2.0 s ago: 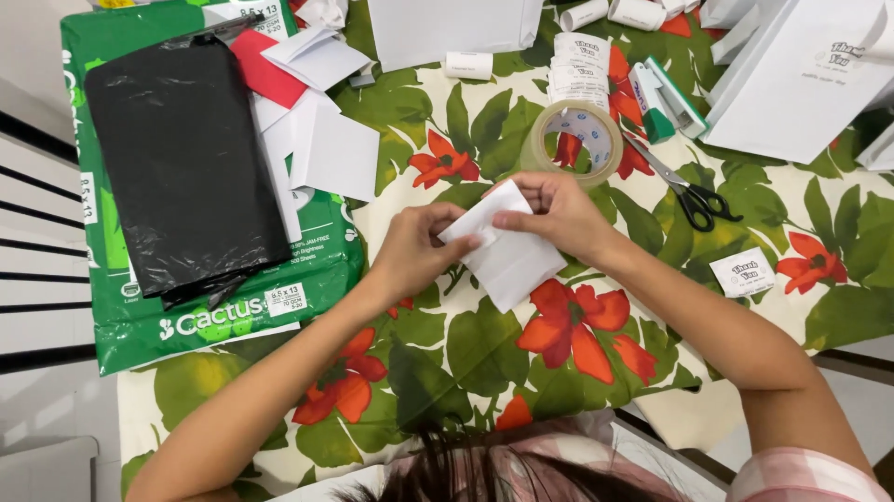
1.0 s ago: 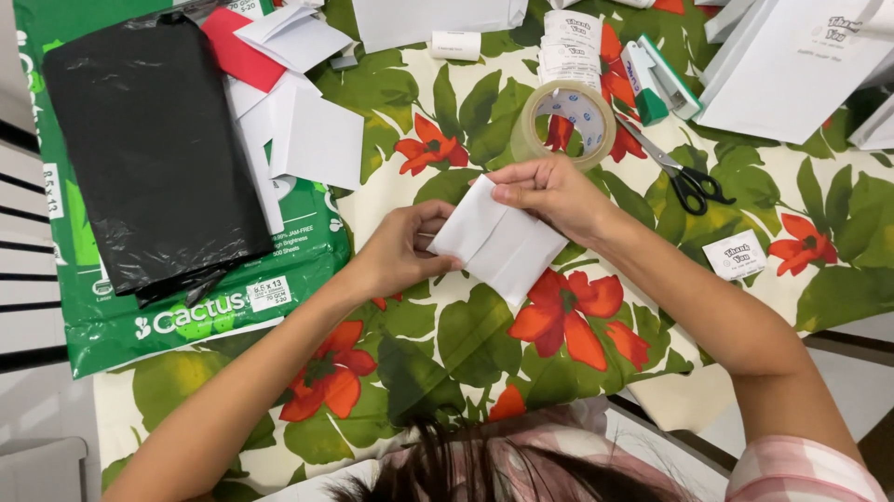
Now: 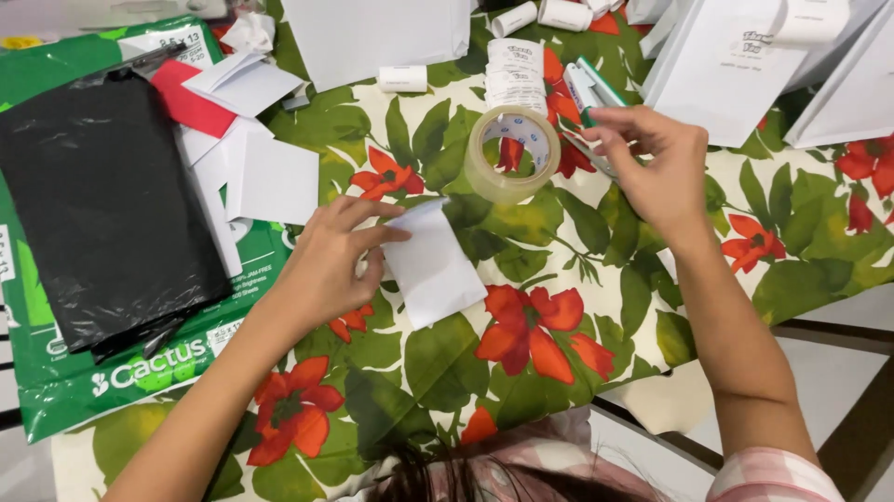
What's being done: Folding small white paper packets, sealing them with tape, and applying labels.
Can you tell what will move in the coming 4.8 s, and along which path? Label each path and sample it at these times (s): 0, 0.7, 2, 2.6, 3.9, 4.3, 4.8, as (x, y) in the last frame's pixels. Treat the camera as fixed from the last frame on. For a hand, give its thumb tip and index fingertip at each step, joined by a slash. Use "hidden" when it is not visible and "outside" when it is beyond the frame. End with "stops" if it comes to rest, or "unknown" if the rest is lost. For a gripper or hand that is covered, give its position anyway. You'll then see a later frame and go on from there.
roll of clear packing tape: (513, 152) (548, 126) (575, 136) (556, 165) stops
black-handled scissors: (603, 165) (603, 165) (603, 165) (603, 165) (652, 167) (672, 113) (657, 105)
left hand: (373, 254)/(404, 241) (555, 177)/(548, 145) (560, 109)/(562, 112) (581, 100)/(573, 105) (540, 110)/(571, 81) (533, 119)/(571, 87) (534, 121)/(569, 88)
right hand: (599, 131)/(588, 109) (553, 188)/(553, 141) (555, 192)/(570, 181) (556, 157)/(555, 158) (682, 206)/(676, 168) (718, 159)/(694, 90) (695, 141)/(660, 89)

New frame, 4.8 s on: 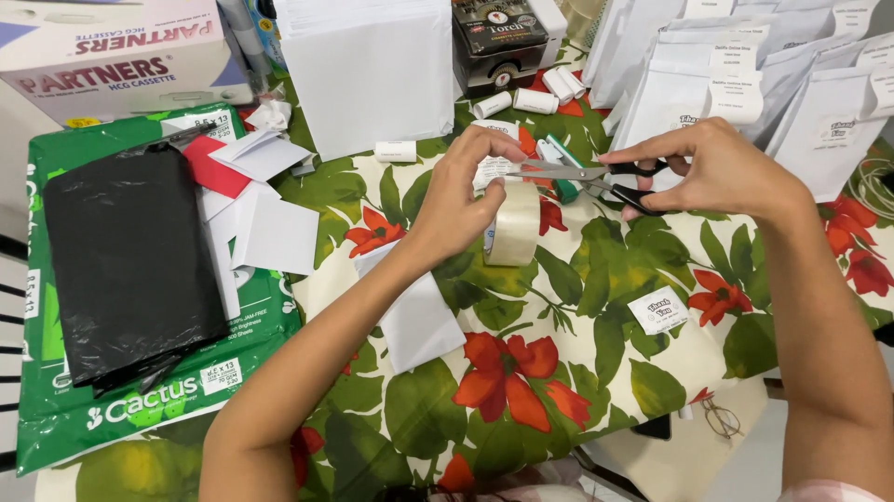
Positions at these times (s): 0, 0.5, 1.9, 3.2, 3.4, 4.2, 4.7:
roll of clear packing tape: (511, 222) (512, 224) (510, 225) (494, 232) stops
black-handled scissors: (603, 176) (608, 177) (597, 181) (609, 231) (607, 240) (561, 254) (561, 254)
small strip of clear tape: hidden hidden hidden (563, 206) (544, 205) (452, 245) (347, 170)
left hand: (492, 187)/(518, 162) (520, 172)/(522, 152) (513, 169)/(519, 137) (492, 252)/(560, 198) (491, 261)/(538, 195) (410, 272)/(372, 183) (368, 233)/(347, 176)
right hand: (634, 205)/(600, 163) (643, 196)/(611, 160) (630, 206)/(589, 166) (628, 264)/(641, 241) (636, 262)/(641, 262) (469, 251)/(473, 242) (417, 361)/(393, 321)

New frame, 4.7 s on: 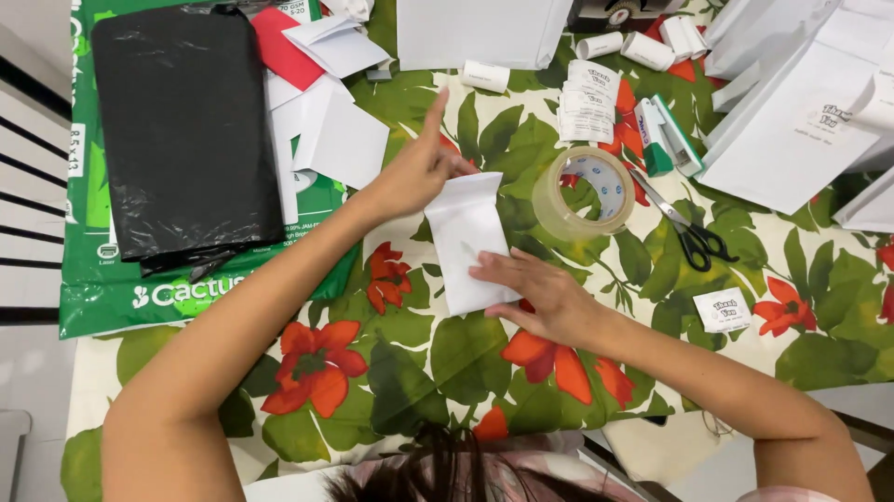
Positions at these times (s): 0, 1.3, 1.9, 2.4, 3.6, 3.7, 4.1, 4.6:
small white paper packet: (471, 243) (482, 253) (478, 231) (473, 222) (489, 240) (490, 245) (486, 250) (478, 237)
small strip of clear tape: (448, 84) (478, 114) (454, 122) (450, 120) (471, 123) (477, 123) (481, 139) (448, 102)
left hand: (454, 162)/(446, 90) (465, 254)/(468, 119) (476, 223)/(439, 131) (463, 215)/(437, 133) (477, 229)/(452, 128) (481, 236)/(460, 132) (483, 251)/(471, 138) (474, 230)/(436, 119)
right hand: (487, 308)/(476, 263) (488, 235)/(509, 137) (489, 219)/(544, 108) (503, 212)/(520, 196) (519, 196)/(504, 208) (520, 200)/(509, 218) (511, 231)/(490, 167) (488, 230)/(488, 212)

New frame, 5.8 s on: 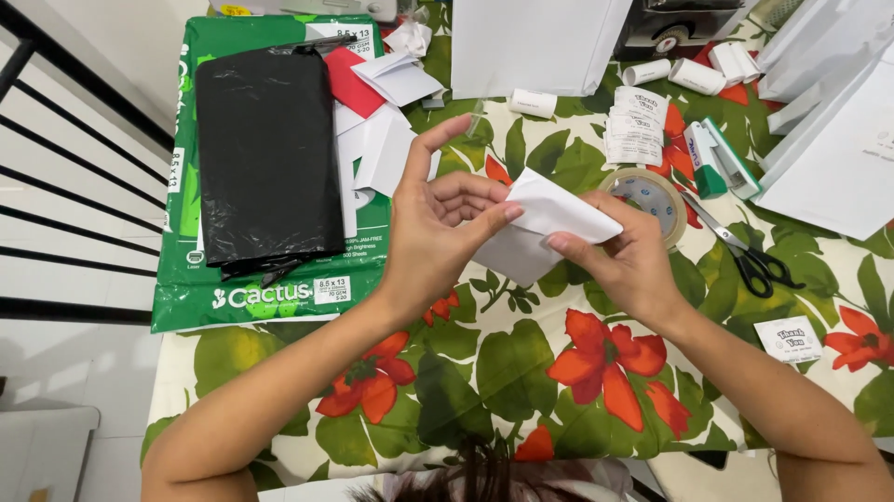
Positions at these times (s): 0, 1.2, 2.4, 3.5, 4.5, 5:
small white paper packet: (539, 226) (530, 243) (561, 244) (563, 243) (557, 256) (563, 262)
small strip of clear tape: (476, 120) (472, 120) (503, 124) (517, 206) (503, 222) hidden
left hand: (520, 210)/(470, 122) (531, 234)/(466, 125) (536, 225)/(483, 144) (530, 213)/(514, 213) (543, 236)/(505, 211) (525, 205)/(520, 207)
right hand: (554, 238)/(553, 217) (547, 250)/(548, 248) (559, 235)/(577, 242) (555, 222)/(573, 223) (555, 238)/(566, 236) (577, 242)/(586, 242)

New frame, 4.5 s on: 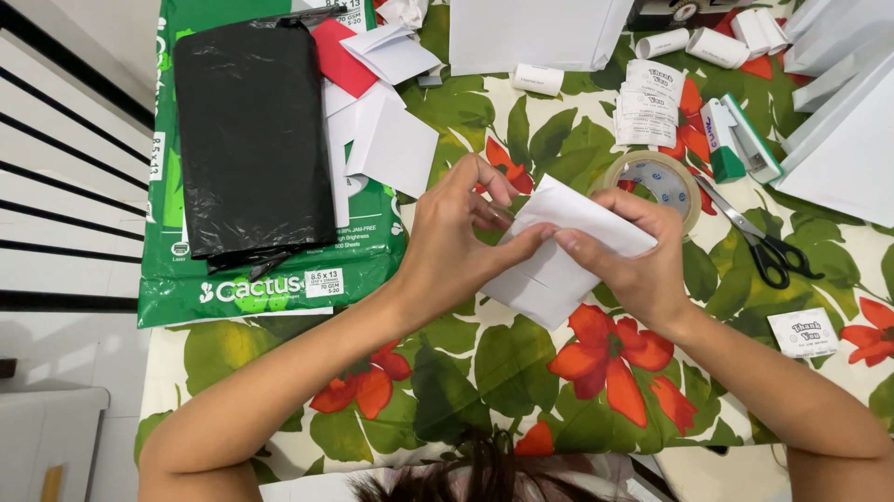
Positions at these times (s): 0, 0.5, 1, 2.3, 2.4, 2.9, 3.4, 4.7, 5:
small white paper packet: (562, 251) (568, 257) (565, 262) (532, 257) (532, 258) (569, 269) (558, 270) (584, 260) (588, 272)
left hand: (546, 230)/(504, 203) (526, 197)/(521, 199) (538, 209)/(552, 211) (544, 286)/(552, 287) (547, 285)/(553, 285) (560, 254)/(569, 238) (555, 243)/(578, 224) (564, 251)/(573, 232) (561, 272)/(578, 255)
right hand: (559, 231)/(571, 227) (584, 235)/(593, 234) (576, 238)/(585, 233) (660, 190)/(661, 154) (658, 201)/(659, 168) (584, 298)/(583, 263) (595, 291)/(592, 268) (620, 278)/(617, 258) (633, 268)/(640, 240)

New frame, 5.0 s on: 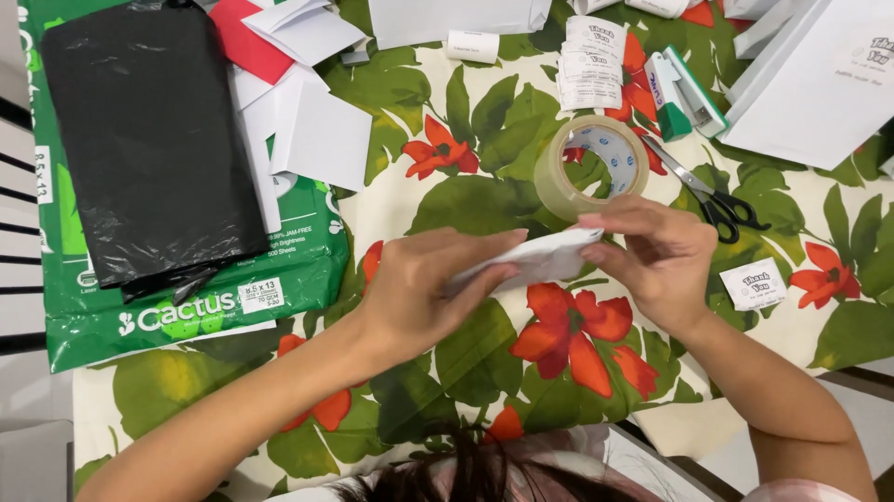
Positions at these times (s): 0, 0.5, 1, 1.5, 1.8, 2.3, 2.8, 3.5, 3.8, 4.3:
small white paper packet: (534, 259) (559, 230) (557, 225) (551, 178) (553, 178) (540, 198) (536, 226) (523, 242) (530, 241) (510, 238)
left hand: (503, 265)/(519, 245) (503, 256)/(500, 210) (481, 228)/(482, 217) (472, 215)/(474, 195) (464, 213)/(469, 192) (455, 204)/(464, 189) (468, 215)/(466, 195) (465, 205)/(471, 203) (463, 217)/(481, 225) (461, 218)/(469, 190)
right hand: (581, 249)/(585, 219) (626, 219)/(629, 196) (630, 216)/(636, 191) (581, 234)/(578, 203) (595, 220)/(578, 204) (584, 234)/(578, 214) (600, 209)/(600, 194) (606, 187)/(580, 173) (565, 232)/(554, 222) (556, 247)/(576, 161)

